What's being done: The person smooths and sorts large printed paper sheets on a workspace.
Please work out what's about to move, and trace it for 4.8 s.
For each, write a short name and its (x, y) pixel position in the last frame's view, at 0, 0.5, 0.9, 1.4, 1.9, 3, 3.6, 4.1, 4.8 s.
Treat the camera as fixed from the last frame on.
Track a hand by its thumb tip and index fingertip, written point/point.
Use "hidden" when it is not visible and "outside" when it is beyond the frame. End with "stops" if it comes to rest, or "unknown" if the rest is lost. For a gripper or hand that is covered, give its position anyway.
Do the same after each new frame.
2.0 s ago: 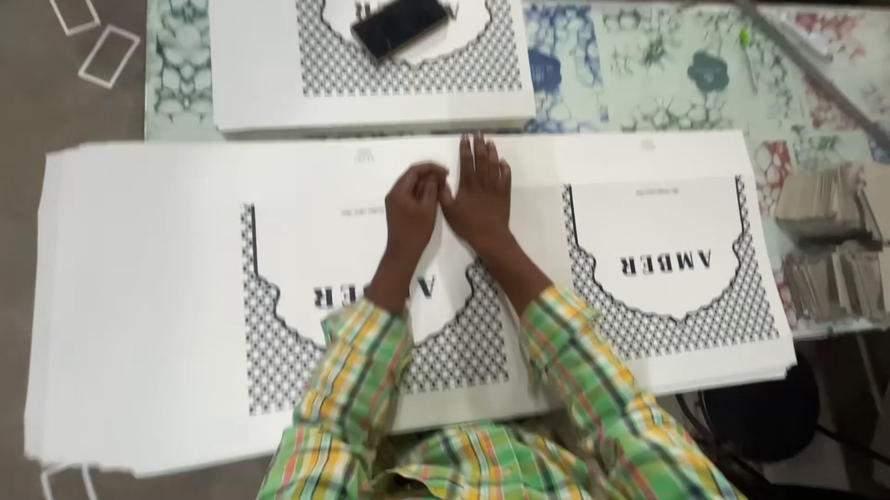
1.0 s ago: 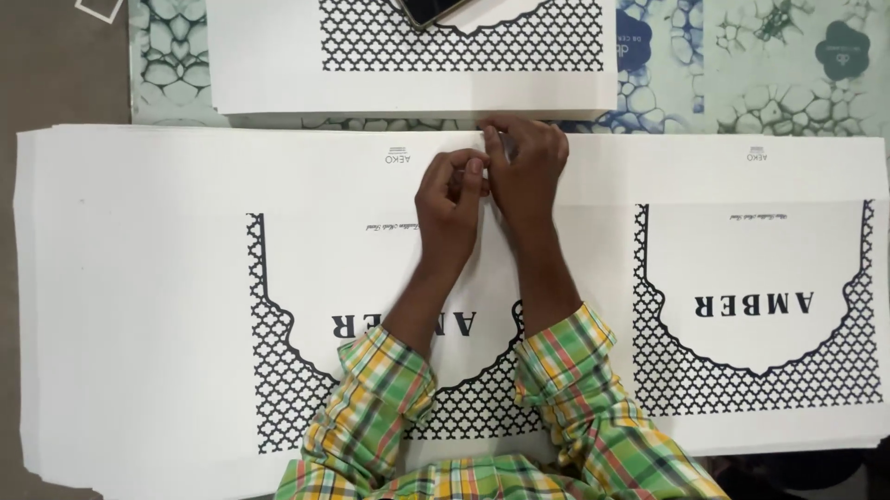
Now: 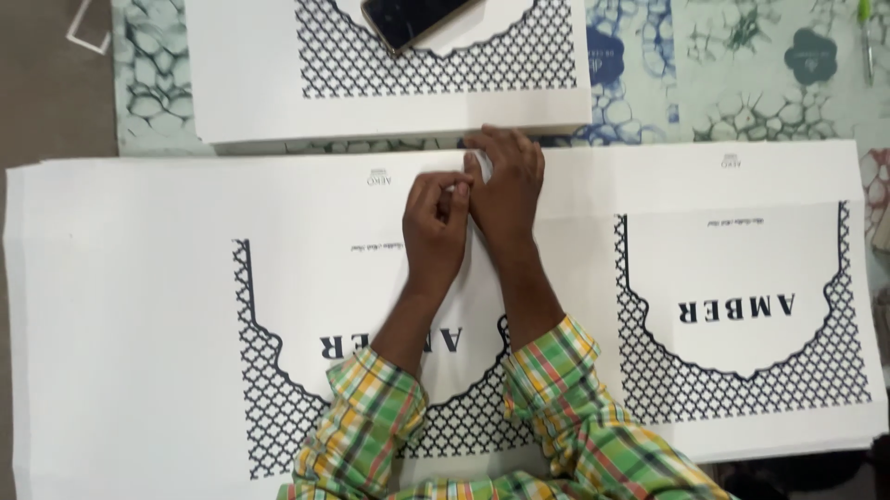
left hand: (465, 188)/(469, 185) (479, 188)/(477, 175) (489, 202)/(482, 192) (499, 215)/(489, 185) (399, 179)/(404, 163) (414, 172)/(425, 163) (443, 175)/(451, 172) (465, 185)/(460, 185) (461, 186)/(463, 189)
right hand: (469, 156)/(471, 144) (444, 160)/(456, 116) (449, 156)/(455, 115) (478, 150)/(461, 111) (436, 178)/(429, 143) (422, 175)/(420, 168) (442, 167)/(441, 139) (444, 176)/(429, 143) (438, 178)/(429, 152)

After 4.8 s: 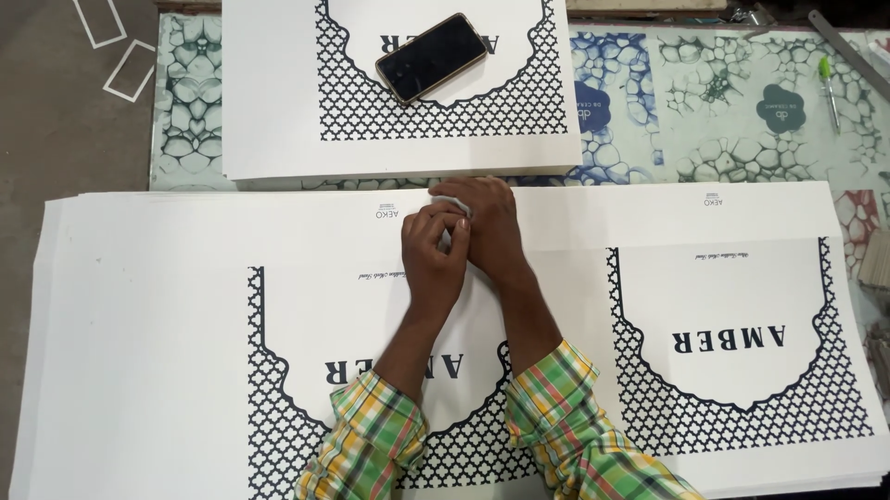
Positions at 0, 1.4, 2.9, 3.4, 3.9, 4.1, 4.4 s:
left hand: (464, 223)/(466, 226) (449, 223)/(449, 196) (489, 231)/(484, 207) (480, 221)/(470, 194) (482, 222)/(479, 217) stops
right hand: (444, 217)/(436, 195) (490, 431)/(537, 373) (484, 315)/(515, 268) (487, 198)/(499, 162) (462, 205)/(456, 184) stops

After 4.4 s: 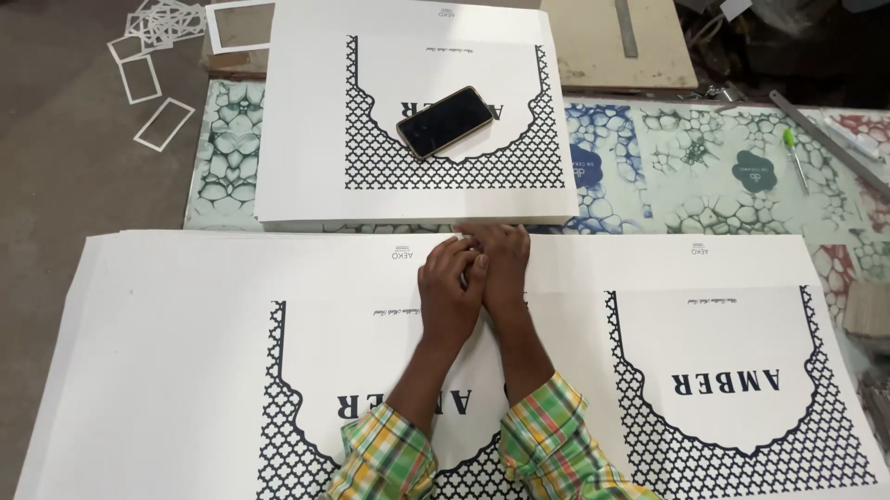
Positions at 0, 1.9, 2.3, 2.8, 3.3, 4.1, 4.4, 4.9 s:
black smartphone: (446, 122) (446, 122) (446, 122) (393, 77) (389, 69) stops
left hand: (483, 260)/(479, 260) (481, 263)/(478, 259) (456, 258)/(450, 236) (461, 260)/(456, 241) (445, 252)/(449, 234) (433, 252)/(437, 233) (433, 251)/(434, 232) (448, 253)/(454, 251)
right hand: (466, 248)/(459, 226) (465, 252)/(460, 231) (455, 216)/(462, 194) (424, 111)/(424, 100) (473, 246)/(468, 234) (445, 280)/(438, 253) (445, 280)/(440, 249) (464, 261)/(445, 256)

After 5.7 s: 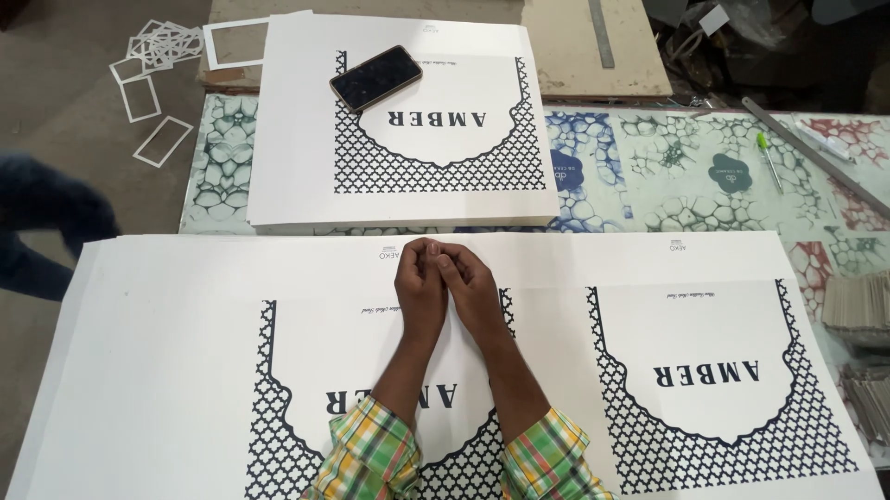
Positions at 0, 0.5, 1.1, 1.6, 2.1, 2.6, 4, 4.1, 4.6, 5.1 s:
right hand: (442, 257)/(432, 249) (442, 258)/(431, 250) (441, 258)/(431, 251) (441, 257)/(432, 268) (445, 256)/(439, 273) (451, 252)/(452, 274) stops

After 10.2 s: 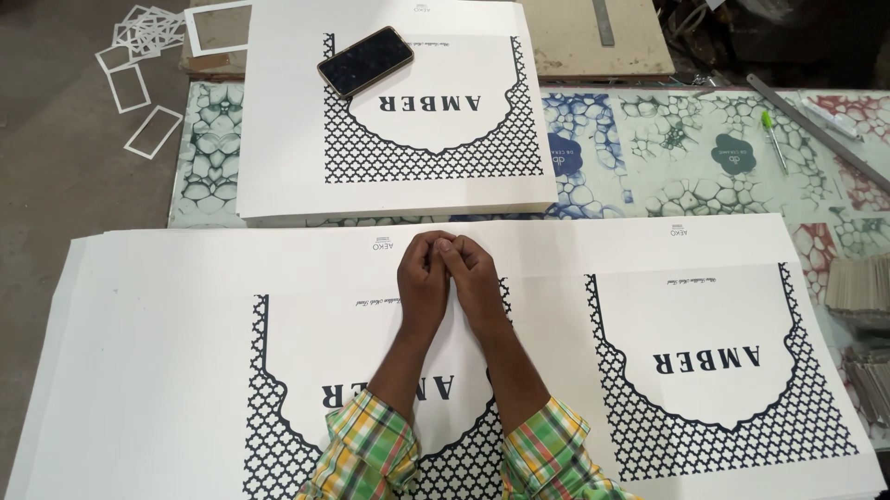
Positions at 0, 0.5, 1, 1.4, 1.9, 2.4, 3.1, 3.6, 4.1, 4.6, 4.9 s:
left hand: (439, 241)/(450, 242) (439, 241)/(450, 242) (440, 235)/(449, 235) (438, 230)/(449, 231) (438, 231)/(449, 231) (421, 228)/(438, 222) (434, 231)/(429, 215) (472, 247)/(477, 269) (468, 243)/(475, 264) stops
right hand: (444, 243)/(445, 264) (444, 244)/(446, 265) (446, 236)/(441, 248) (444, 231)/(446, 250) (444, 232)/(448, 254) (426, 244)/(435, 256) (436, 246)/(438, 239) (484, 224)/(489, 209) (480, 220)/(469, 213) (480, 221)/(462, 223) (478, 221)/(459, 226)

